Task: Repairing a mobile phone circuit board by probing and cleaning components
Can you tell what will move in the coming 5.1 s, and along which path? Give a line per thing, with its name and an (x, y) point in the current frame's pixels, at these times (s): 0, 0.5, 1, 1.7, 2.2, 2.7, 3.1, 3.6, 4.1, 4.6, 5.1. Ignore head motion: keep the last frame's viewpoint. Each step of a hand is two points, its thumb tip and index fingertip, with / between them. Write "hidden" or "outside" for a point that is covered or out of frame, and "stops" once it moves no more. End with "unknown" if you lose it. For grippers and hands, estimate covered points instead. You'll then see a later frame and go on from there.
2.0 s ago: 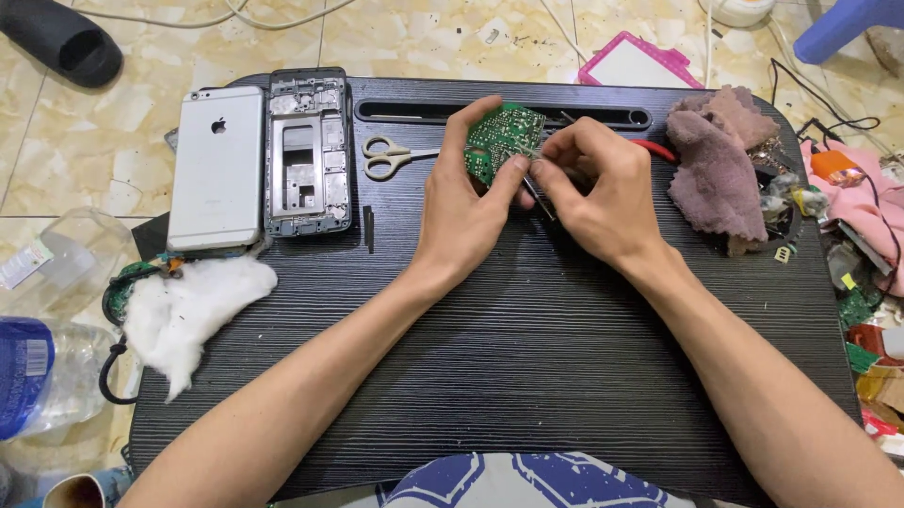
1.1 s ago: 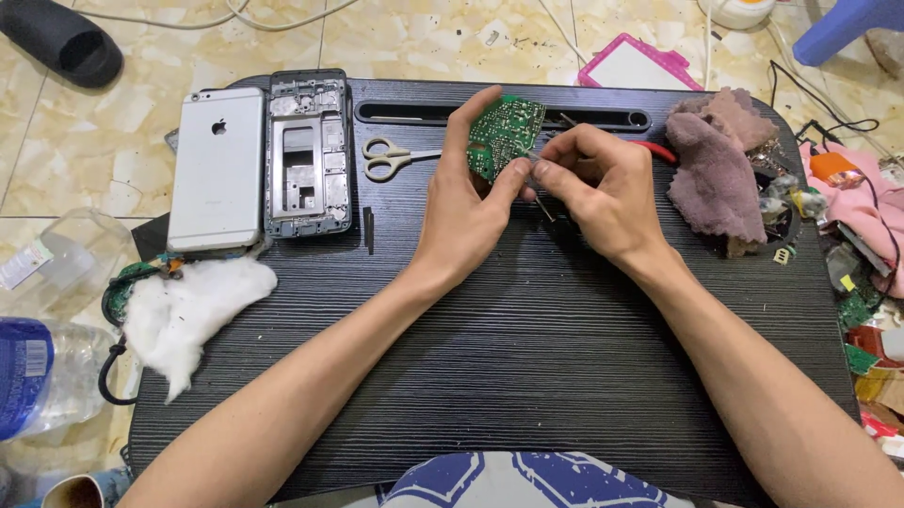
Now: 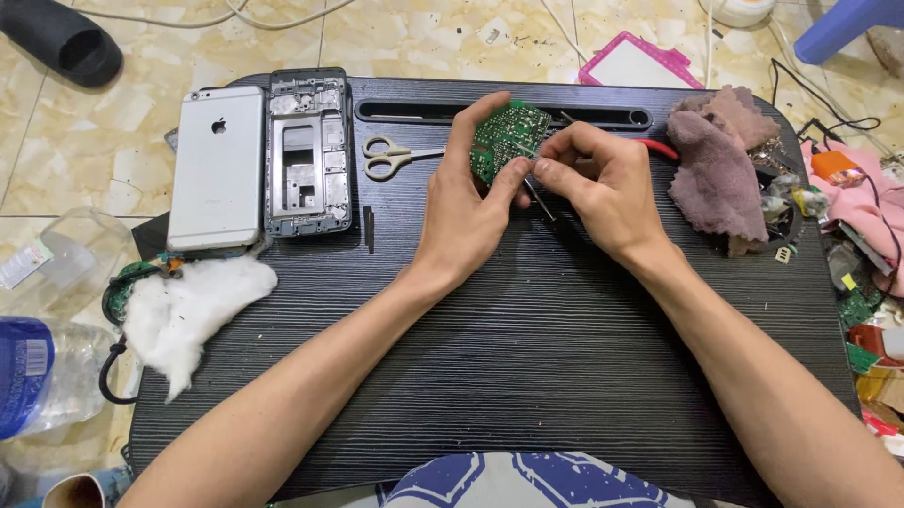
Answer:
left hand: (524, 163)/(509, 98) (528, 162)/(508, 97) (519, 168)/(506, 100) (508, 168)/(489, 106) (522, 160)/(499, 89) (512, 160)/(486, 96) (511, 159)/(492, 95) (509, 159)/(494, 97) (513, 157)/(488, 90) (512, 159)/(494, 96) (513, 155)/(498, 92)

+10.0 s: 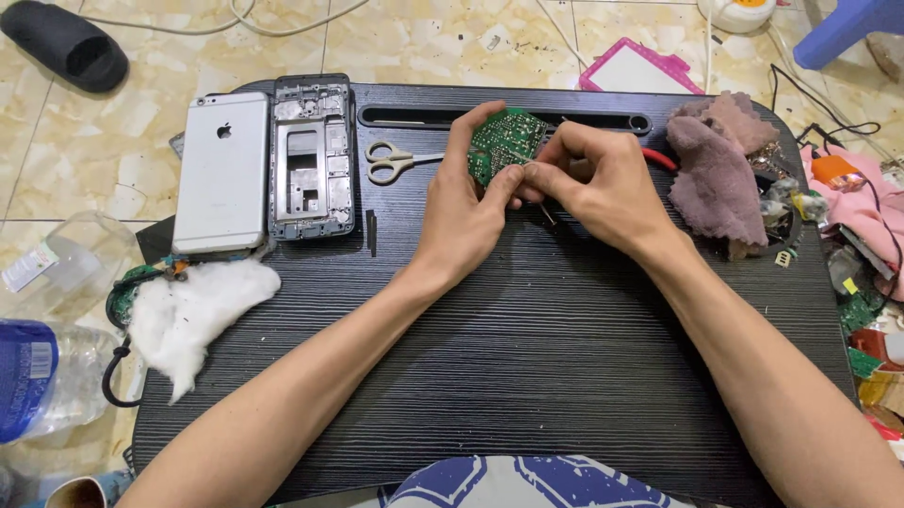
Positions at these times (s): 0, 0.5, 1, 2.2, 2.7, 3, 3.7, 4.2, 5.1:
green circuit board: (506, 144) (499, 143) (504, 143) (487, 142) (480, 150) stops
left hand: (504, 166)/(492, 98) (503, 162)/(482, 98) (516, 164)/(491, 91) (483, 149)/(460, 105) (470, 144)/(460, 119) (467, 148)/(453, 126) (468, 144)/(467, 120) stops
right hand: (521, 173)/(525, 176) (521, 168)/(531, 175) (526, 174)/(530, 175) (534, 166)/(536, 162) (528, 174)/(529, 172) (527, 174)/(529, 172) (522, 177)/(531, 176) stops

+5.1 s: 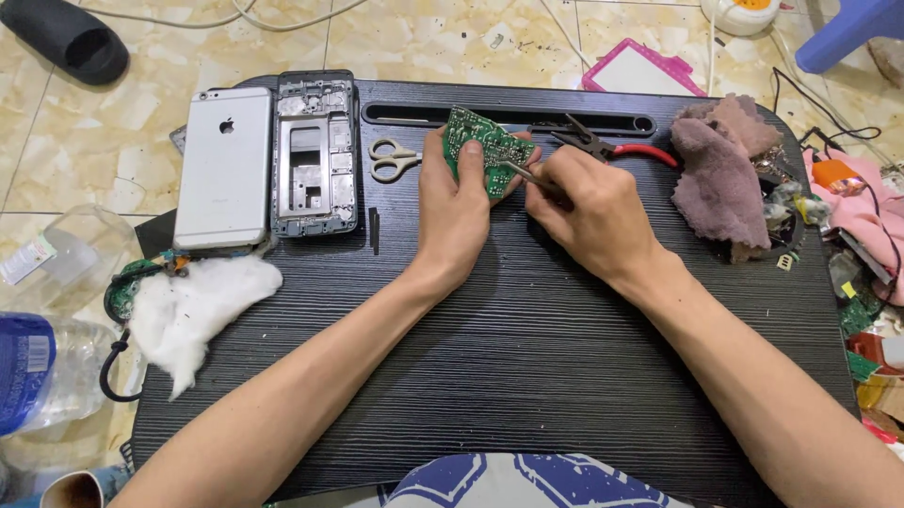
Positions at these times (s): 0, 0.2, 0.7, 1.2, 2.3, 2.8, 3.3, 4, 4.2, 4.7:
metal tweezers: (537, 179) (536, 176) (536, 181) (536, 178) (536, 176) (535, 175) (538, 164) (531, 162) (538, 166) (543, 167)
right hand: (524, 183)/(538, 181) (527, 179)/(539, 178) (520, 182)/(535, 185) (523, 180)/(541, 186) (522, 179)/(533, 178) (524, 179)/(535, 176) (527, 166)/(540, 166) (522, 163)/(528, 165) (533, 165)/(536, 169) (532, 165)/(533, 161)

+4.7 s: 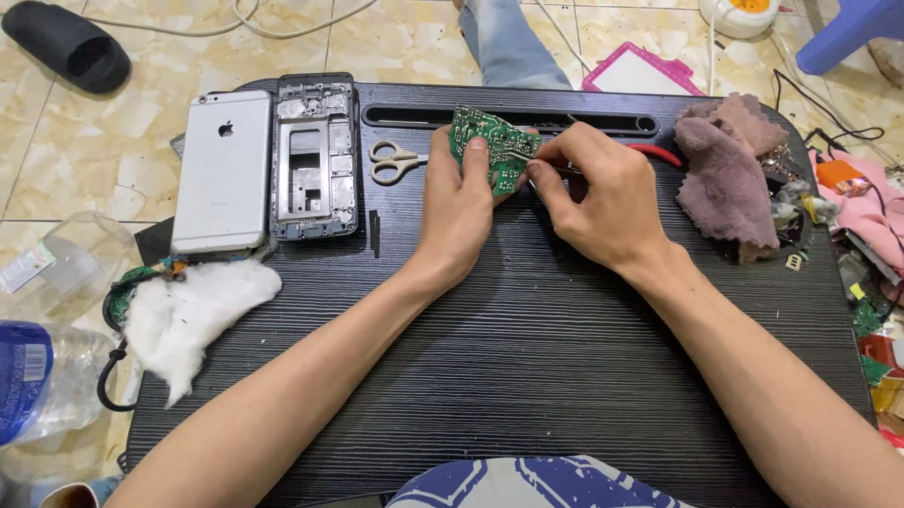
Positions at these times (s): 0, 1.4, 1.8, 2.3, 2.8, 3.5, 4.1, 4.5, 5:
right hand: (534, 163)/(535, 158) (525, 161)/(534, 161) (526, 163)/(543, 173) (535, 162)/(545, 183) (525, 158)/(540, 167) (529, 160)/(545, 185) (531, 154)/(542, 170) (524, 159)/(529, 154) (527, 155)/(531, 157)

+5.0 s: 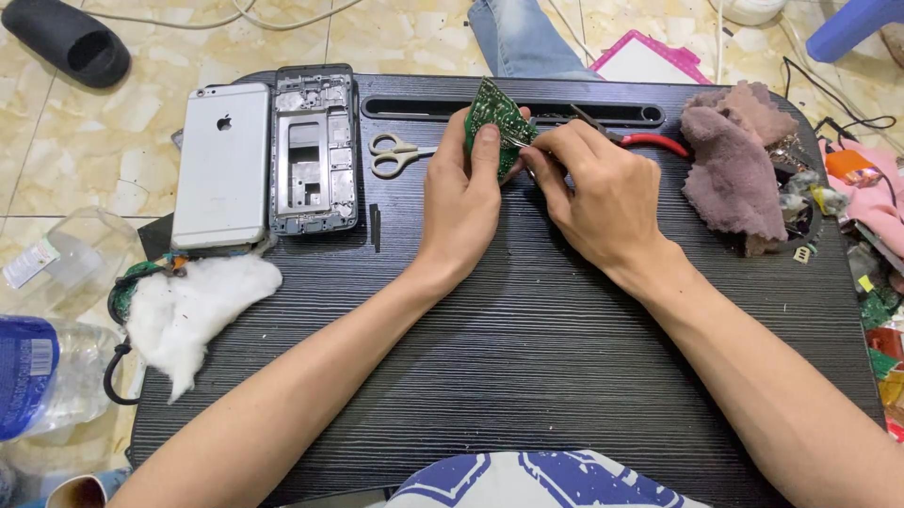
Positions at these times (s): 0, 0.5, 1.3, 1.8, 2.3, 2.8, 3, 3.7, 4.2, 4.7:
metal tweezers: (537, 151) (545, 144) (553, 130) (553, 145) (532, 145) stops
left hand: (485, 129)/(501, 105) (508, 151)/(505, 105) (505, 146)/(479, 101) (513, 145)/(472, 95) (514, 150)/(486, 108) (512, 147)/(482, 107) (510, 147)/(480, 107) (511, 152)/(481, 109) (506, 137)/(478, 106) (489, 133)/(477, 101)
right hand: (528, 147)/(532, 149) (534, 149)/(540, 163) (545, 128)/(550, 138) (543, 141)/(539, 136) (544, 143)/(536, 150) (541, 145)/(535, 150) stops

